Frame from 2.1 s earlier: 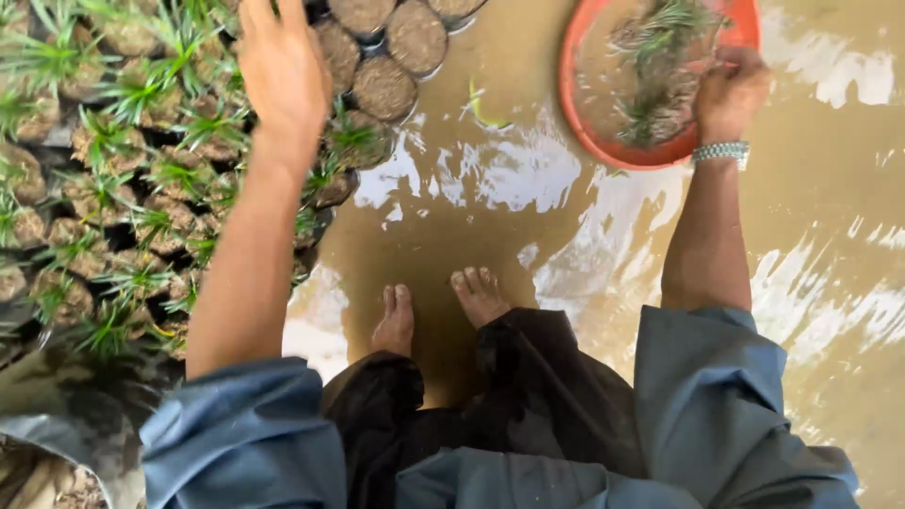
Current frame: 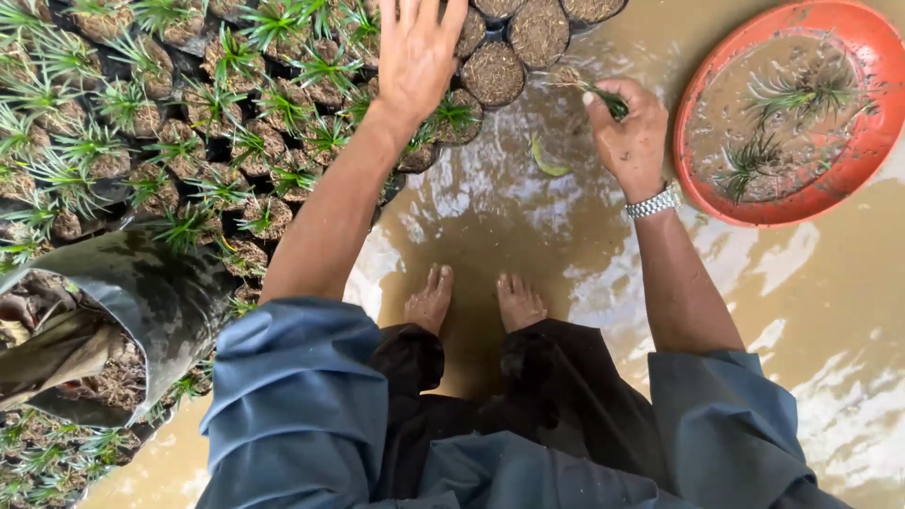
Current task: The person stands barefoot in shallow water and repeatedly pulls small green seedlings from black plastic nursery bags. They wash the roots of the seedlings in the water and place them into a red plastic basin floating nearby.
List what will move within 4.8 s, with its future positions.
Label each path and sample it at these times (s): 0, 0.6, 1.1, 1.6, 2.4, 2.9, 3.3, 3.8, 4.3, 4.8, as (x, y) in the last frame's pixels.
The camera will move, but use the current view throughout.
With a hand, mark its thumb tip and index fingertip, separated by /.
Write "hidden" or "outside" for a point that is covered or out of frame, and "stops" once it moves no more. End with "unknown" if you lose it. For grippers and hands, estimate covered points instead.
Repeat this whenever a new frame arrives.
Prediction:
small green seedling: (600, 95) (599, 72) (573, 53) hidden hidden hidden hidden hidden hidden hidden
small green seedling: (747, 163) (747, 163) (747, 163) (747, 163) (747, 163) (739, 183) (595, 120) (554, 109) (624, 96) (573, 84)
right hand: (591, 94)/(590, 90) (595, 81)/(592, 77) (561, 47)/(560, 48) (460, 40)/(471, 34) (787, 122)/(791, 113) (761, 192)/(755, 168) (611, 126)/(619, 105) (561, 114)/(576, 133) (597, 100)/(603, 106) (557, 86)/(567, 78)

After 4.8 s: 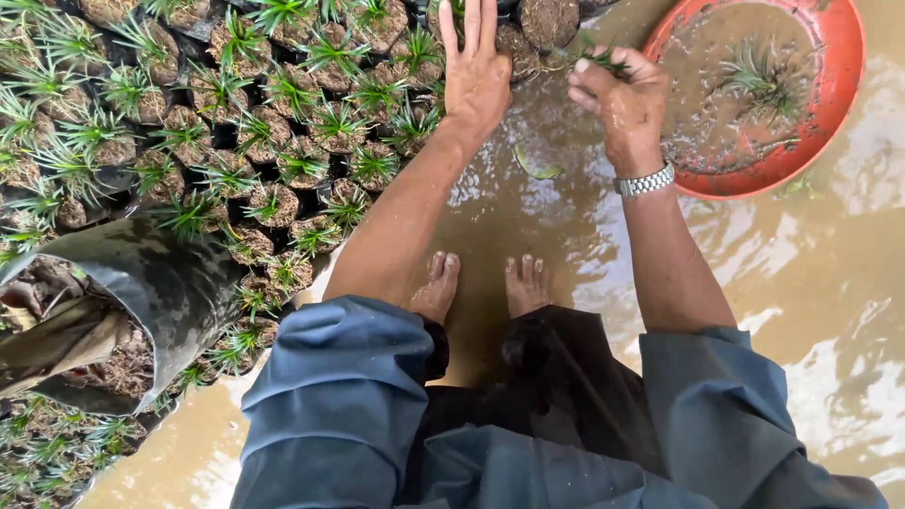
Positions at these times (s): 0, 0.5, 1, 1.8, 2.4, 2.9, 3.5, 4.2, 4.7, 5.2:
small green seedling: (594, 61) (538, 40) (485, 49) (498, 53) stops
small green seedling: (749, 75) (749, 75) (749, 75) (706, 84) (700, 92) (606, 118) (531, 106) (574, 107) (583, 89) (594, 90)
left hand: (472, 76)/(479, 89) (492, 85)/(470, 90) (470, 76)/(469, 17) (516, 126)/(545, 102) (556, 164)/(557, 154) (568, 174)/(567, 135) (530, 149)/(526, 137) (565, 129)/(570, 105) (567, 116)/(565, 101) (563, 121)/(571, 93)
right hand: (575, 64)/(586, 56) (539, 54)/(577, 1) (502, 66)/(499, 56) (712, 103)/(724, 98) (693, 95)/(725, 94) (617, 130)/(633, 103) (544, 122)/(546, 132) (572, 127)/(573, 110) (576, 118)/(573, 106) (581, 103)/(589, 97)

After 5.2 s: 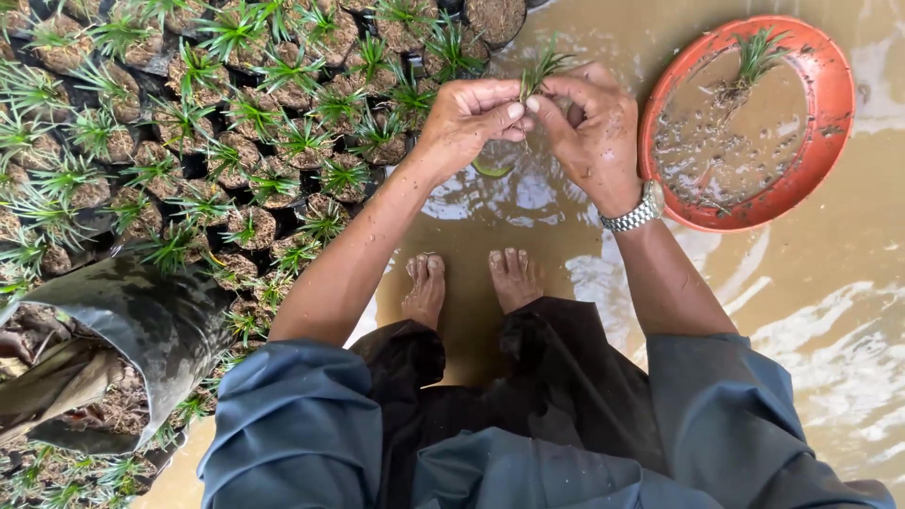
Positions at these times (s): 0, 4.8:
left hand: (520, 113)/(524, 86) outside
right hand: (531, 94)/(538, 86) (818, 110)/(811, 99)

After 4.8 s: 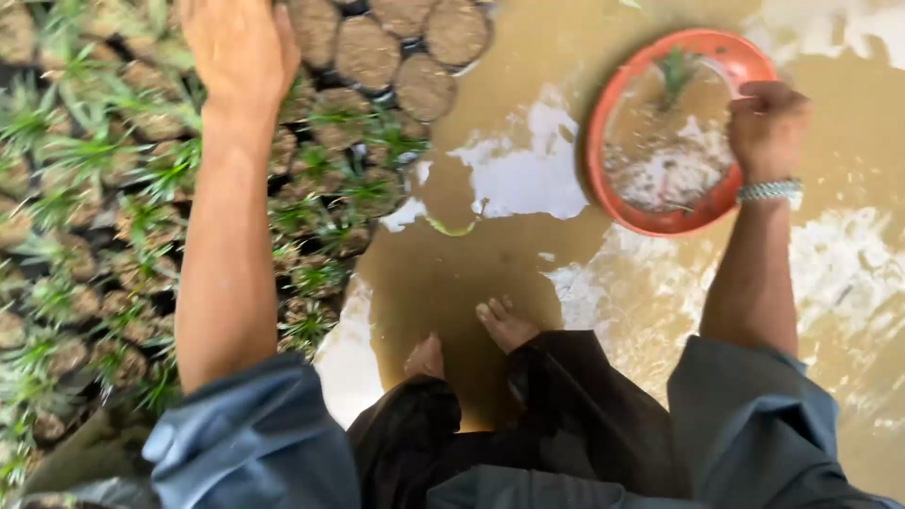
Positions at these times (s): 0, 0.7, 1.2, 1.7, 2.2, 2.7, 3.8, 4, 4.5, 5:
green seedling with long roots: (673, 76) (636, 69) (540, 116) (532, 123) (455, 175) (450, 148) (535, 123) (566, 80) (553, 74) (468, 35)
left hand: (277, 8)/outside (499, 189)/(502, 173) (544, 148)/(529, 145) (526, 148)/(508, 170) (468, 211)/(452, 199) (334, 86)/(314, 4) (324, 61)/(295, 15) (297, 47)/(303, 19) (288, 44)/(296, 57) (294, 41)/(302, 52)
right hand: (749, 100)/(740, 90) (637, 100)/(661, 98) (563, 152)/(590, 125) (578, 147)/(590, 126) (466, 191)/(480, 178) (461, 174)/(476, 156) (513, 150)/(510, 141) (539, 107)/(539, 87) (526, 89)/(530, 91) (452, 45)/(465, 22)

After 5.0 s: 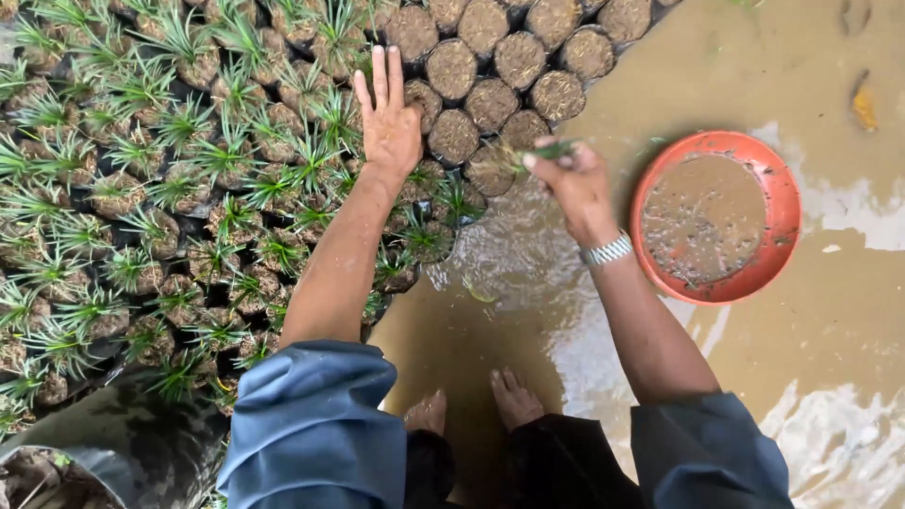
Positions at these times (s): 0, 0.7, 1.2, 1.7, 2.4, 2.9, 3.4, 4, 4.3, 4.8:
green seedling with long roots: (537, 153) (435, 93) (539, 145) (655, 178) (708, 223) (724, 232) (716, 235) (707, 252) (667, 227) (643, 226)
left hand: (400, 128)/(404, 137) (390, 117)/(377, 85) (493, 153)/(482, 144) (603, 215)/(598, 207) (557, 189)/(559, 183) (508, 333)/(523, 293) (615, 267)/(600, 238) (649, 266)/(643, 263) (627, 242)/(620, 240) (589, 244)/(586, 246)
right hand: (527, 157)/(539, 143) (422, 98)/(433, 87) (526, 145)/(543, 134) (637, 234)/(651, 191) (676, 242)/(676, 230) (708, 255)/(698, 236) (673, 252)/(676, 263) (659, 250)/(664, 258) (615, 249)/(627, 223) (590, 245)/(599, 232)

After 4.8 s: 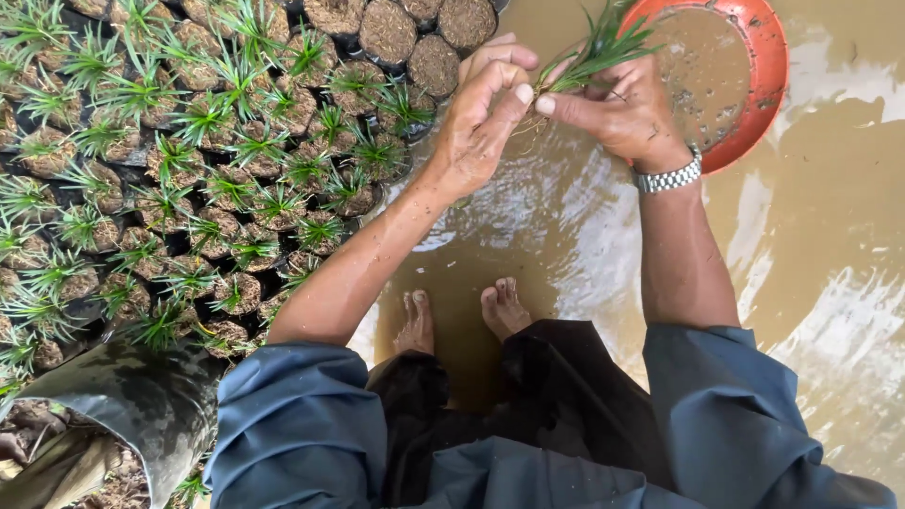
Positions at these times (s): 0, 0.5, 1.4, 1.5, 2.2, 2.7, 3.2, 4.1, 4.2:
green seedling with long roots: (585, 64) (575, 65) (586, 79) (563, 106) (545, 91) (542, 87) (552, 94) (538, 98) (539, 95)
left hand: (525, 91)/(527, 101) (523, 98)/(529, 95) (486, 148)/(476, 154) (498, 199)/(499, 176) (514, 109)/(513, 90) (510, 117)/(509, 105) (503, 105)/(496, 74) (500, 93)/(501, 81) (502, 101)/(507, 84)
right hand: (533, 101)/(543, 85) (530, 107)/(546, 95) (551, 116)/(584, 125) (542, 135)/(566, 157) (510, 111)/(516, 104) (520, 123)/(535, 114) (510, 123)/(512, 102) (496, 114)/(507, 90) (497, 116)/(516, 84)

